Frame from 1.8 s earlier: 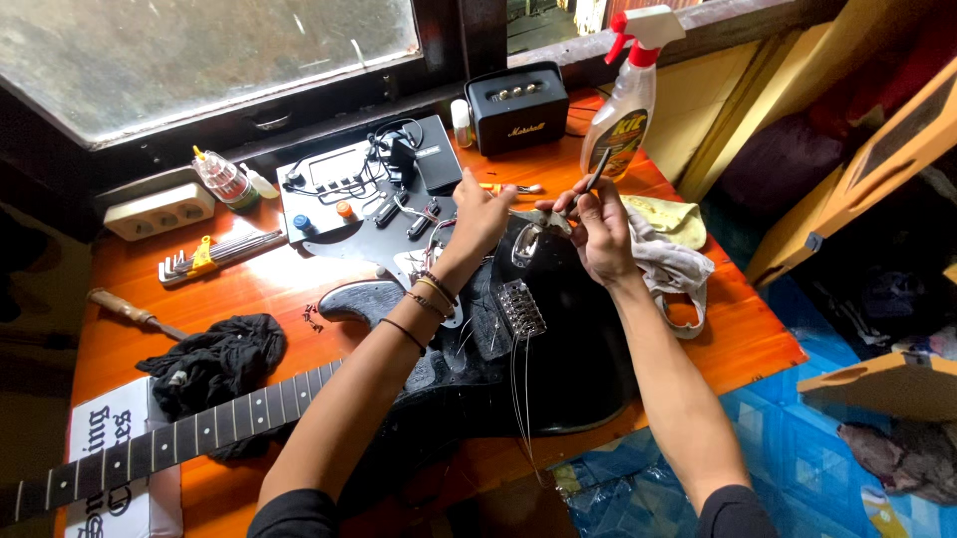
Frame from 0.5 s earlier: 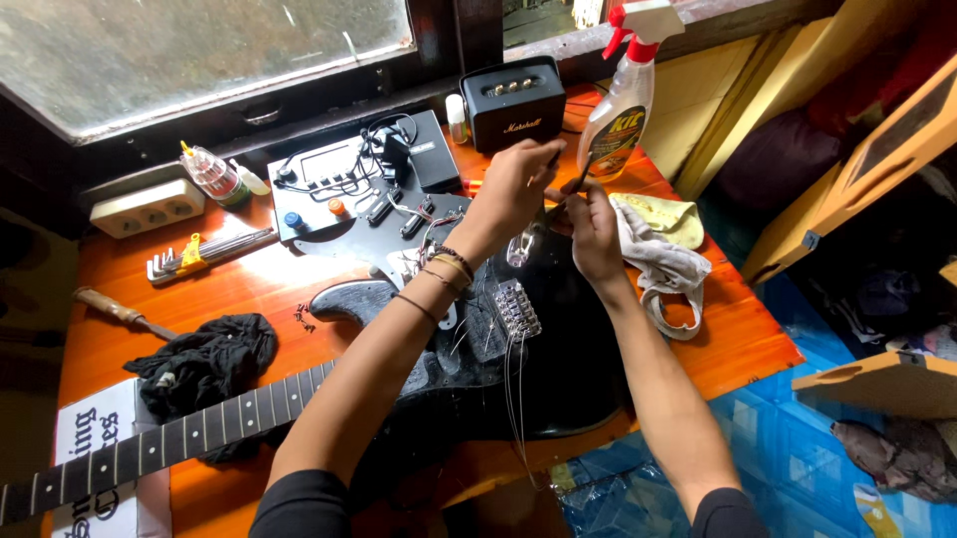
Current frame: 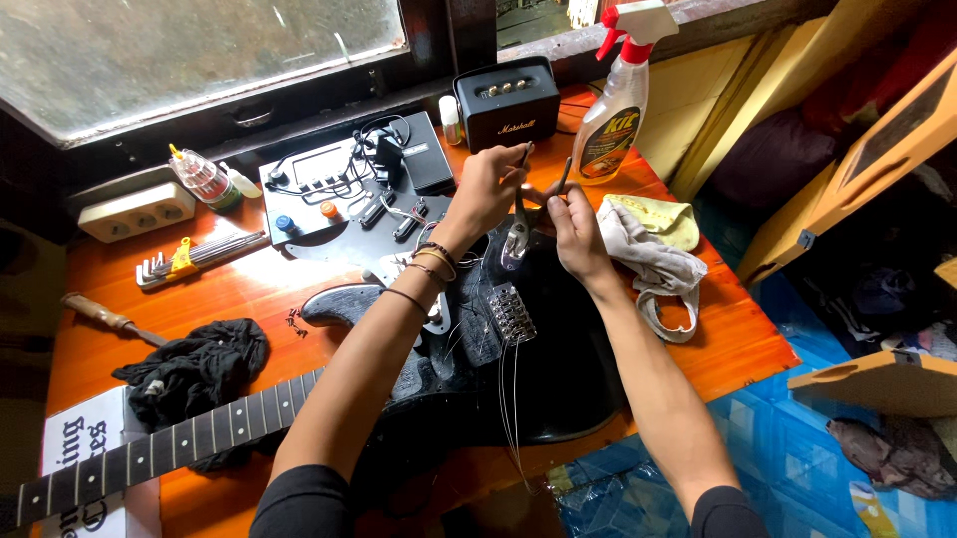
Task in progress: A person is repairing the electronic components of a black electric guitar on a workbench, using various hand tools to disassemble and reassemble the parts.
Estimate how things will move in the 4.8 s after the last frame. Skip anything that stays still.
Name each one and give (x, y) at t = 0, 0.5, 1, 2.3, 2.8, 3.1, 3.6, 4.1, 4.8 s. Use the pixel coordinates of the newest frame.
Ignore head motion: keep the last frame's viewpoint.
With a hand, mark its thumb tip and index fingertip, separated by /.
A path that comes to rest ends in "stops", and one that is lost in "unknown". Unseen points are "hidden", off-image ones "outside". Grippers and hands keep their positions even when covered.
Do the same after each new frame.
metal pliers: (531, 197) (522, 198) (521, 198) (516, 208) (518, 212) (517, 212) (518, 212) (525, 213) (612, 232)
left hand: (523, 173)/(532, 147) (517, 178)/(524, 146) (516, 175)/(524, 148) (511, 176)/(515, 155) (498, 180)/(501, 154) (470, 218)/(476, 190) (474, 248)/(489, 226) (477, 250)/(494, 233) (512, 256)/(512, 253)
right hand: (547, 192)/(534, 191) (534, 196)/(522, 199) (542, 196)/(533, 194) (502, 175)/(503, 185) (540, 150)/(499, 165) (535, 151)/(494, 162) (542, 149)/(501, 175) (549, 148)/(518, 183) (664, 180)/(637, 196)

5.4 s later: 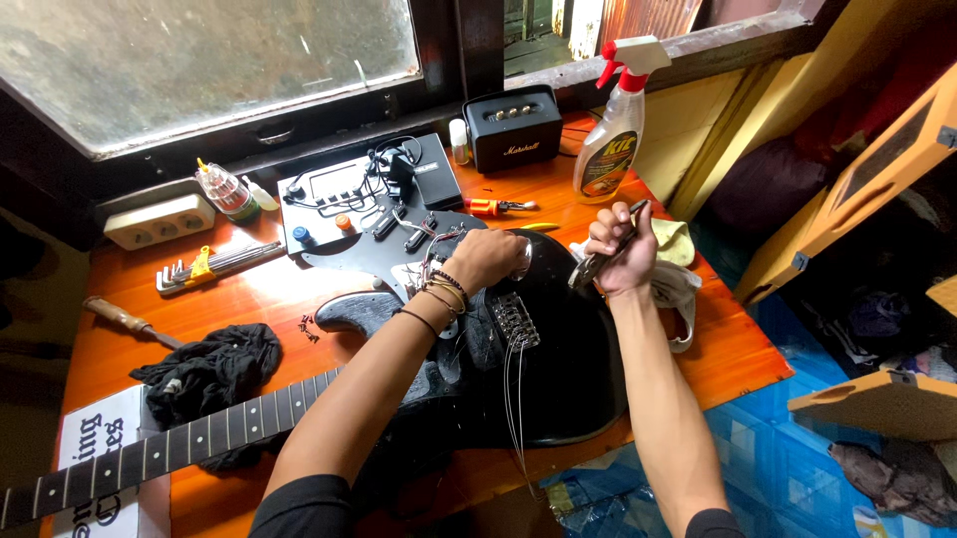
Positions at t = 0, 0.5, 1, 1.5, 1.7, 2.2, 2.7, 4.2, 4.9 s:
left hand: (521, 262)/(514, 259) (519, 268)/(517, 265) (525, 266)/(522, 259) (522, 265)/(518, 264) (522, 265)/(518, 265) (522, 265)/(517, 264) (528, 265)/(518, 262) (527, 265)/(524, 263) (532, 265)/(534, 260)
right hand: (649, 201)/(626, 219) (644, 201)/(619, 218) (643, 201)/(618, 219) (642, 201)/(617, 220) (643, 201)/(618, 219) (643, 201)/(616, 220) (643, 201)/(617, 219) (649, 166)/(615, 193) (566, 222)/(589, 196)

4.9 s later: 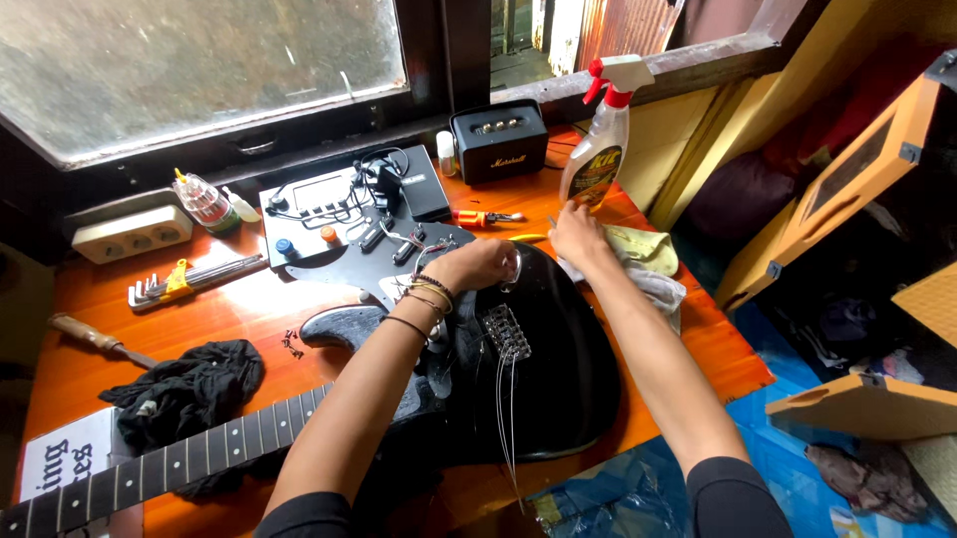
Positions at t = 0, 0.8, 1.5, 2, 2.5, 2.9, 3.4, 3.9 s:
metal pliers: hidden hidden (543, 231) (558, 249) stops
left hand: (516, 278)/(518, 273) (490, 295)/(501, 279) (469, 474)/(481, 450) (315, 379)/(333, 367) (361, 293)/(362, 309) (358, 301)/(360, 306) (378, 296)/(371, 308) (373, 301)/(369, 304)
right hand: (548, 234)/(570, 208) (547, 222)/(556, 220) (530, 229)/(555, 226) (563, 252)/(566, 231) (600, 331)/(600, 306) (515, 308)/(514, 289) (518, 313)/(515, 298) (433, 256)/(431, 242)

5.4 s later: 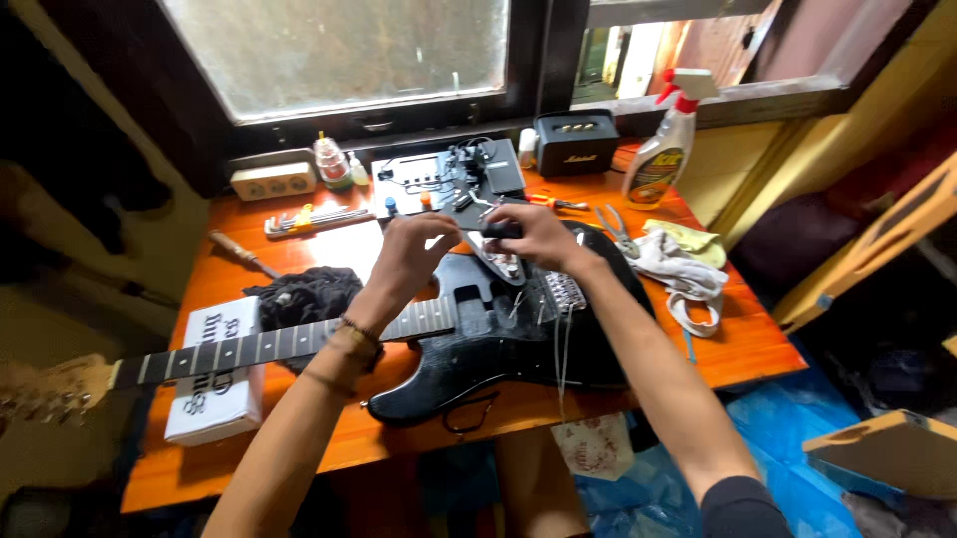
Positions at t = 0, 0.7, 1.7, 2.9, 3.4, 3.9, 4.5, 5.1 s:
black-handled screwdriver: (493, 230) (600, 231) (586, 228) (584, 217) hidden hidden (574, 208) hidden
left hand: (460, 238)/(467, 238) (579, 249)/(584, 248) (580, 251)/(579, 252) (578, 252)/(569, 250) (579, 252)/(571, 250) (578, 255)/(568, 252) (576, 255)/(568, 253) (584, 253)/(571, 251)
right hand: (486, 249)/(481, 226) (600, 225)/(610, 225) (589, 207)/(610, 202) (578, 204)/(599, 219) (573, 221)/(579, 223) (575, 221)/(575, 214) (558, 213)/(575, 214) (584, 222)/(599, 211)

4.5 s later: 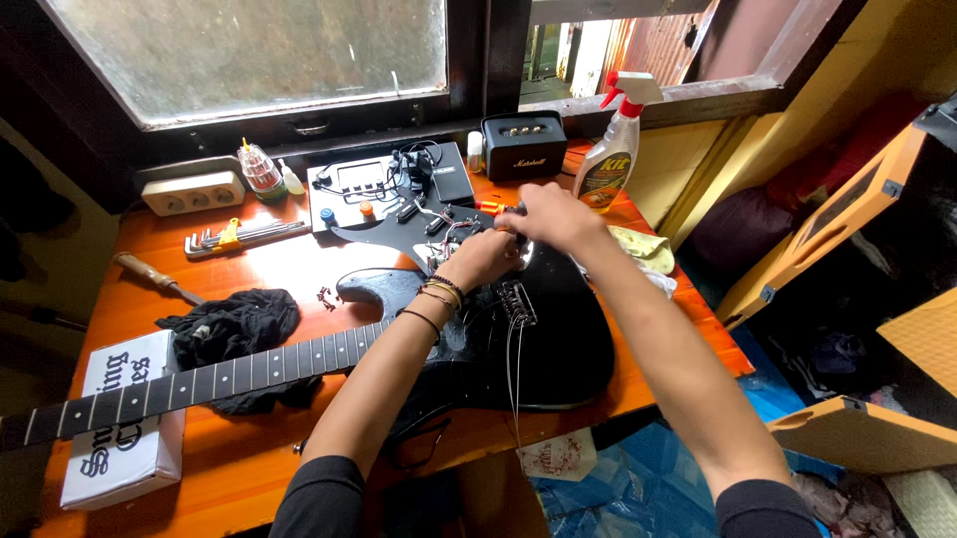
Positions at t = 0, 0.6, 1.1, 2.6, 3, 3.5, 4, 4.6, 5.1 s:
black-handled screwdriver: (519, 215) hidden hidden (527, 229) (526, 220) hidden hidden (528, 230) (533, 239)
right hand: (502, 221)/(521, 221) (532, 228)/(546, 216) (522, 225)/(527, 221) (528, 225)/(517, 221) (518, 232)/(511, 215) (520, 229)/(521, 222) (517, 215)/(516, 215) (513, 229)/(538, 218) (528, 231)/(533, 233)

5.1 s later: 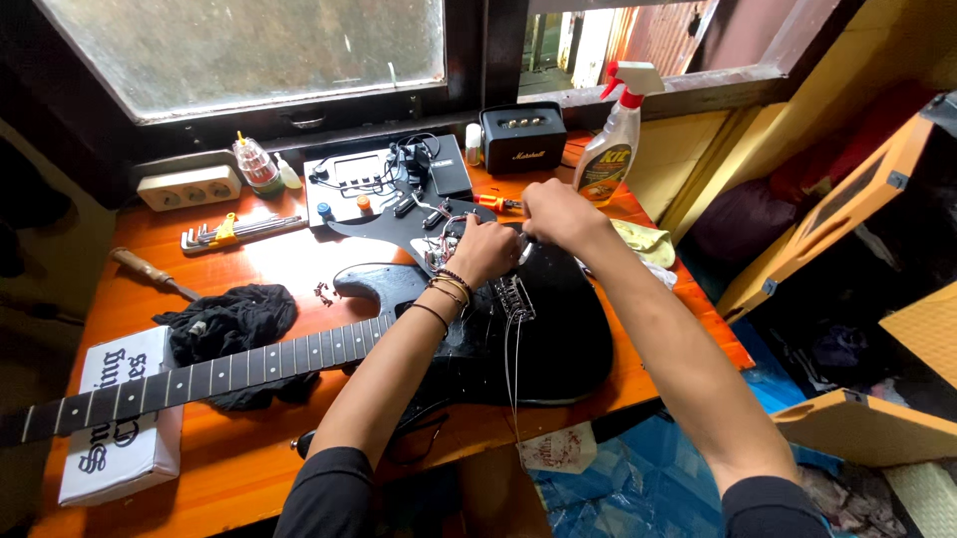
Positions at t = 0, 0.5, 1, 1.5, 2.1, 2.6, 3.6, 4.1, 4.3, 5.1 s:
black-handled screwdriver: (531, 233) (526, 215) (534, 227) (532, 222) (531, 215) (529, 218) (555, 197) (546, 202) (547, 201) (568, 202)
left hand: (512, 261)/(512, 260) (518, 264)/(514, 262) (519, 264)/(512, 259) (514, 263)/(512, 260) (518, 265)/(509, 257) (517, 258)/(511, 248) (309, 273)/(310, 266) (318, 296)/(321, 286) (321, 296)/(321, 282) (335, 245)/(334, 239)
right hand: (526, 225)/(531, 227) (510, 226)/(515, 218) (518, 197)/(547, 211) (520, 212)/(534, 218) (522, 228)/(518, 217) (524, 205)/(527, 206) (577, 175)/(578, 170) (565, 179)/(566, 175) (567, 181)/(568, 177) (584, 180)/(582, 176)

